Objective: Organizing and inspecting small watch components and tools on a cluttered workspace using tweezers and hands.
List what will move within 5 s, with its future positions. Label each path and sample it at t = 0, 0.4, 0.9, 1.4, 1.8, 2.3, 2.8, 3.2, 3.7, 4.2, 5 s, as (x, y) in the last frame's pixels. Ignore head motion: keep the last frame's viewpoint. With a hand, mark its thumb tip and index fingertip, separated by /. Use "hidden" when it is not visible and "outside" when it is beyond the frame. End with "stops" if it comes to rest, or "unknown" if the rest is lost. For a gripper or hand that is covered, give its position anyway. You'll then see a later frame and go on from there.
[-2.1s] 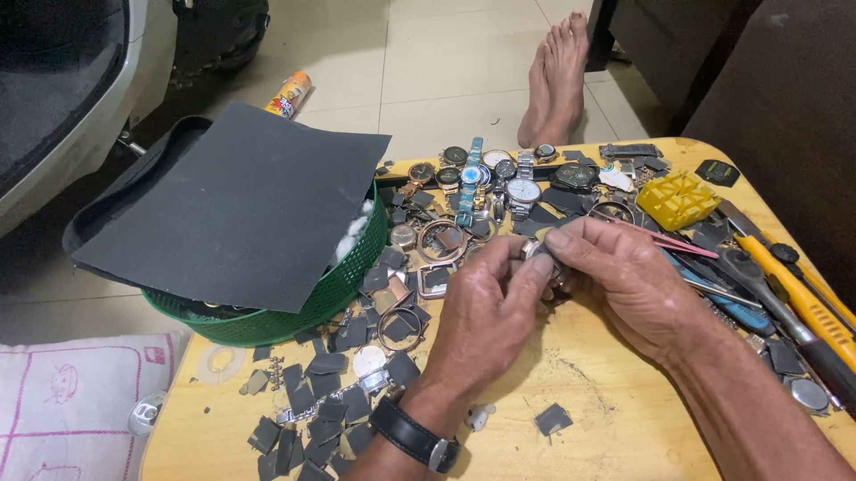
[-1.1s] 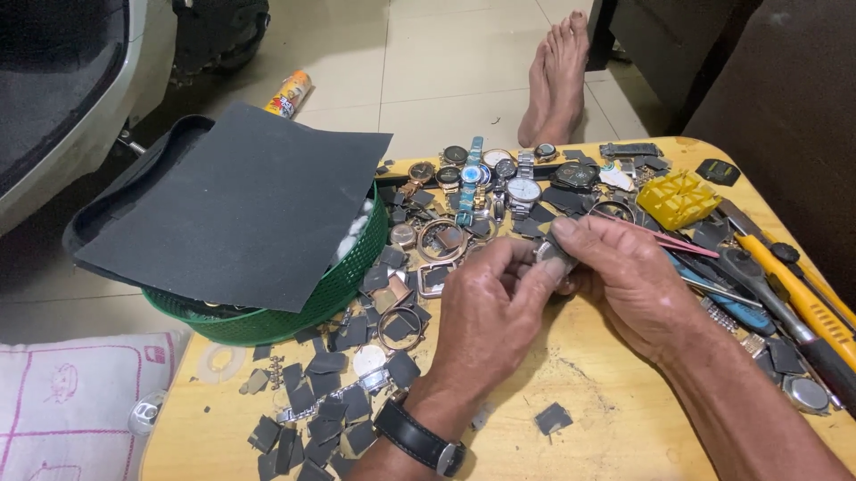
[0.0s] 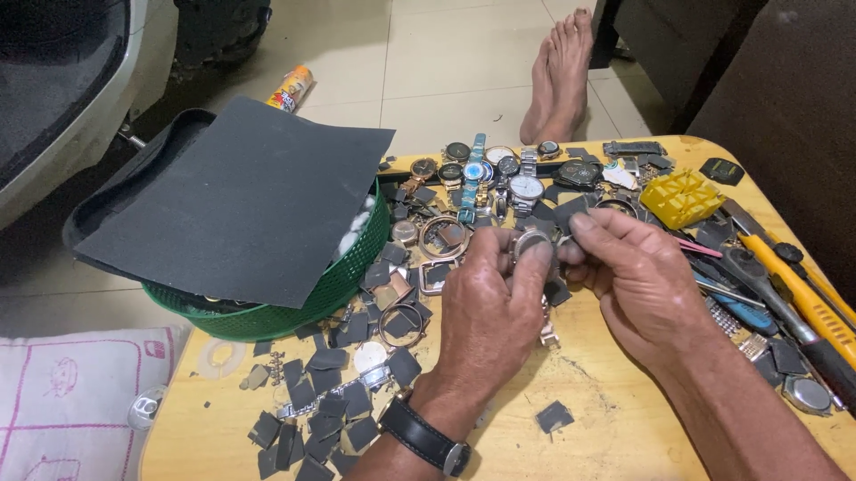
metal wristwatch with link bracelet: (532, 250) (537, 257) (550, 259) (547, 256) (539, 253) (549, 258) (546, 256) (551, 261) (543, 267) (540, 262) (535, 261)
small dark sandpaper piece: (571, 212) (555, 239) (555, 233) (570, 212) (557, 236) (555, 237) (558, 234) (555, 237) (546, 243) stops
left hand: (542, 252)/(532, 250) (546, 268)/(552, 261) (560, 275)/(565, 269) (553, 274)/(552, 265) (543, 272)/(549, 254) (546, 280)/(559, 261) (542, 274)/(555, 265) (552, 277)/(561, 286) (544, 282)/(547, 288) (541, 276)/(540, 287) (540, 277)/(539, 289)
right hand: (583, 224)/(573, 227) (570, 237)/(569, 248) (567, 236)/(560, 243) (582, 221)/(569, 210) (569, 243)/(562, 208) (566, 239)/(564, 214) (568, 242)/(571, 216) (572, 240)/(575, 220) (557, 246)/(561, 222) stops

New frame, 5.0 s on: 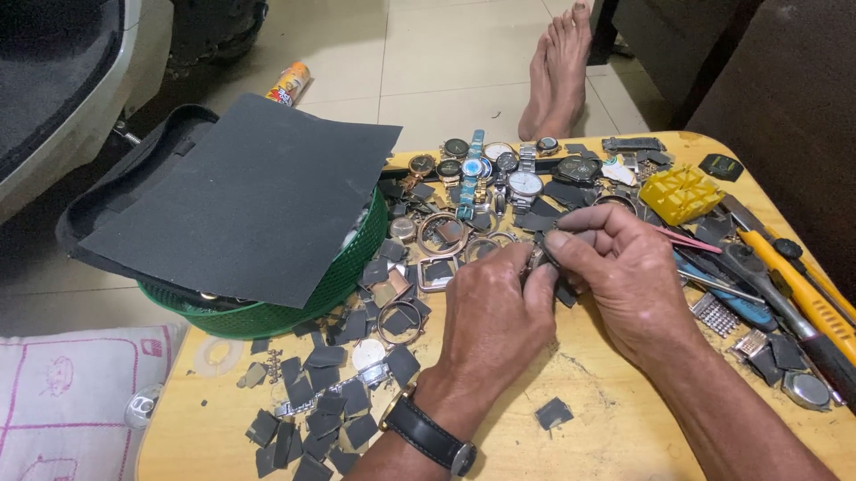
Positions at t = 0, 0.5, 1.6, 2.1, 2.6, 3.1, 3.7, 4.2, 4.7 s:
metal wristwatch with link bracelet: (536, 258) (526, 267) (540, 252) (514, 248) (511, 262) (513, 256) (517, 257) (515, 258) (533, 248)
small dark sandpaper piece: (543, 242) (531, 248) (566, 222) (560, 225) (546, 241) (540, 246) (538, 248) (539, 232) (556, 233)
left hand: (541, 273)/(540, 285) (534, 274)/(543, 276) (546, 266)/(550, 271) (525, 247)/(518, 231) (529, 257)/(538, 261) (522, 252)/(534, 273) (520, 246)/(533, 268) (530, 250)/(540, 246) (539, 261)/(529, 254)
right hand: (560, 245)/(562, 225) (541, 253)/(547, 227) (573, 231)/(567, 218) (574, 235)/(566, 222) (564, 250)/(552, 228) (565, 257)/(549, 238) (553, 261)/(545, 244) (565, 246)/(556, 235) (573, 235)/(571, 222)

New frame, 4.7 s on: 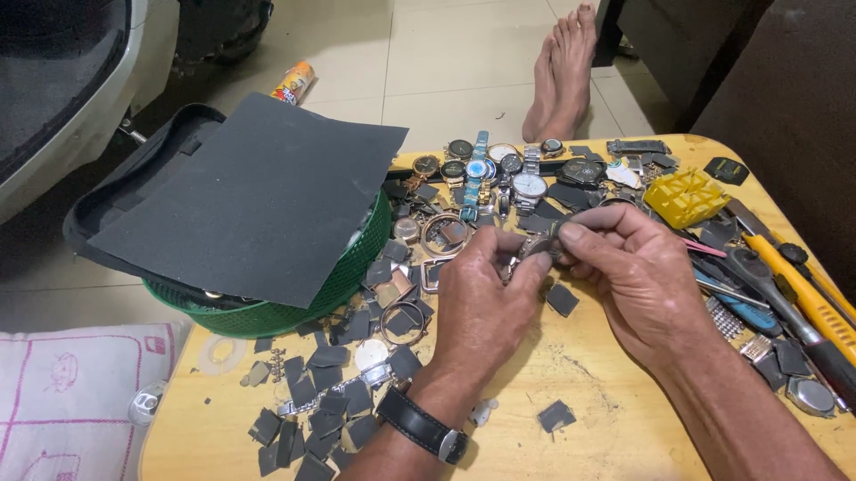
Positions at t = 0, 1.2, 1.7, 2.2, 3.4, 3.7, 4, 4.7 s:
metal wristwatch with link bracelet: (535, 249) (539, 255) (540, 256) (543, 256) (541, 256) (543, 258) (551, 258) (554, 256)
left hand: (542, 262)/(531, 255) (546, 270)/(536, 265) (545, 273)/(538, 267) (546, 271)/(542, 275) (545, 266)/(536, 260) (547, 268)/(541, 258) (554, 269)/(552, 265) (554, 272)/(551, 267)
right hand: (575, 236)/(574, 223) (560, 244)/(558, 238) (564, 242)/(560, 230) (564, 240)/(560, 233) (567, 243)/(558, 232) (565, 236)/(558, 225) (575, 229)/(569, 223) (570, 235)/(565, 224)

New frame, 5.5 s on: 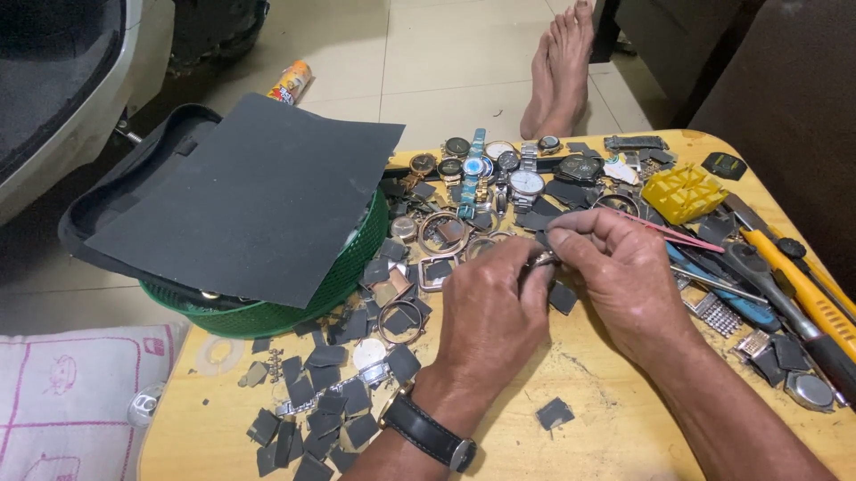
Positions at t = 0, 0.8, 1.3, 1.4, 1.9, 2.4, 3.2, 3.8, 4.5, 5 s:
small dark sandpaper piece: (546, 239) (550, 240) (538, 243) (536, 239) (542, 243) (545, 240) (539, 251) (560, 235) stops
left hand: (540, 272)/(543, 262) (541, 273)/(544, 262) (534, 276)/(523, 236) (535, 279)/(529, 244) (542, 282)/(541, 269) (539, 277)/(544, 263) (536, 279)/(529, 230) (541, 274)/(528, 234) (539, 256)/(495, 206) (547, 266)/(526, 216)
right hand: (556, 242)/(550, 231) (565, 240)/(558, 227) (549, 257)/(543, 248) (550, 248)/(544, 241) (553, 250)/(549, 241) (559, 248)/(552, 237) (552, 262)/(542, 248) (570, 241)/(564, 232) (577, 241)/(566, 242) (576, 241)/(563, 235)

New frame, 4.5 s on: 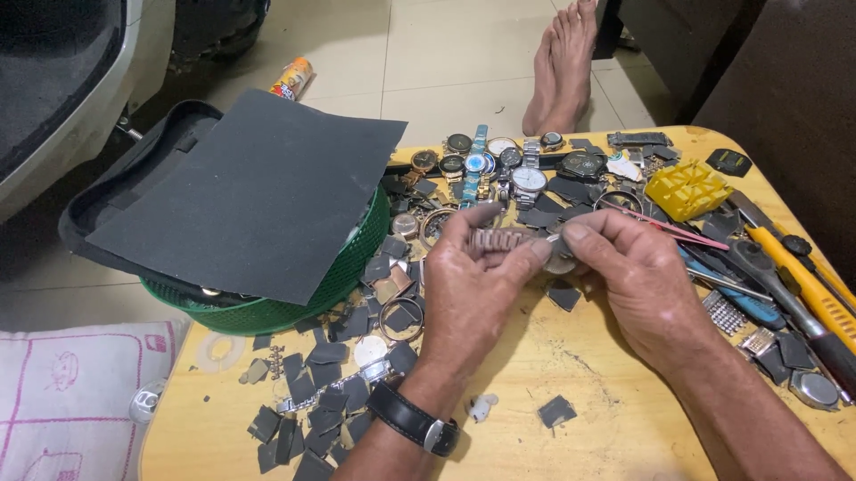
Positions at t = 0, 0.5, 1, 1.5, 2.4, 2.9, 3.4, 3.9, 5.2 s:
metal wristwatch with link bracelet: (554, 254) (549, 248) (547, 248) (544, 251) (553, 269) (568, 250) (569, 262) (566, 263) (551, 270)
small dark sandpaper piece: (563, 234) (564, 233) (559, 240) (556, 238) (560, 219) (562, 210) (573, 219) (572, 215) (549, 229)
left hand: (538, 254)/(495, 204) (546, 264)/(525, 214) (542, 266)/(528, 208) (541, 260)/(527, 216) (545, 284)/(518, 198) (558, 252)/(553, 203) (559, 263)/(568, 229) (551, 275)/(563, 230) (578, 283)/(551, 222)
right hand: (576, 239)/(565, 240) (575, 239)/(563, 233) (567, 240)/(558, 249) (563, 242)/(556, 251) (559, 254)/(571, 212) (571, 223)/(569, 196) (584, 211)/(590, 193) (580, 218)/(597, 191) (568, 240)/(576, 205)

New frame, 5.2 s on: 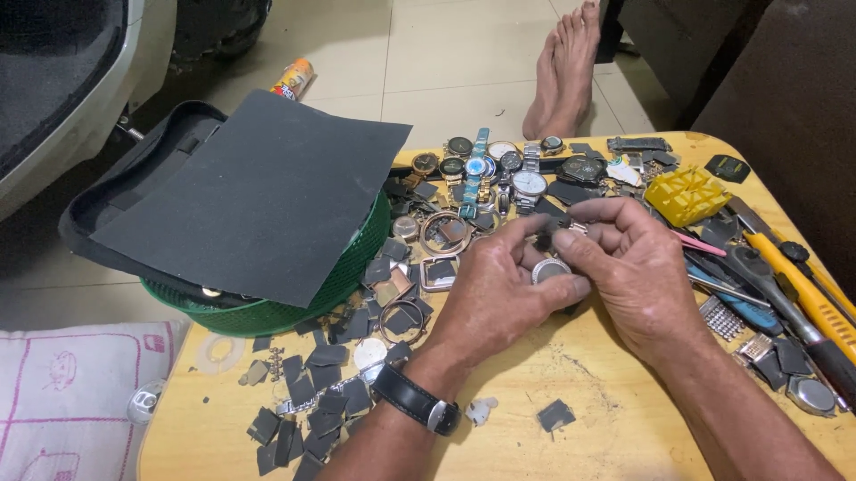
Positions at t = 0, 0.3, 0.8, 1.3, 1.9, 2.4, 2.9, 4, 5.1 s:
metal wristwatch with link bracelet: (551, 273) (552, 275) (554, 281) (546, 274) (543, 263) (554, 265) (557, 270) (552, 270) (533, 263)
small dark sandpaper piece: (550, 231) (562, 233) (587, 219) (590, 217) (588, 219) (564, 226) (561, 224) (564, 227) (591, 220)
left hand: (579, 286)/(552, 225) (578, 299)/(573, 242) (578, 307)/(573, 279) (575, 295)/(574, 265) (572, 279)/(567, 240) (571, 284)/(569, 219) (572, 287)/(556, 214) (567, 290)/(560, 234) (563, 266)/(565, 261)
right hand: (569, 243)/(576, 208) (577, 232)/(591, 198) (596, 222)/(603, 202) (598, 223)/(607, 198) (604, 213)/(599, 207) (580, 226)/(591, 207) (580, 225)/(585, 211) (579, 233)/(581, 210) (603, 216)/(598, 199)

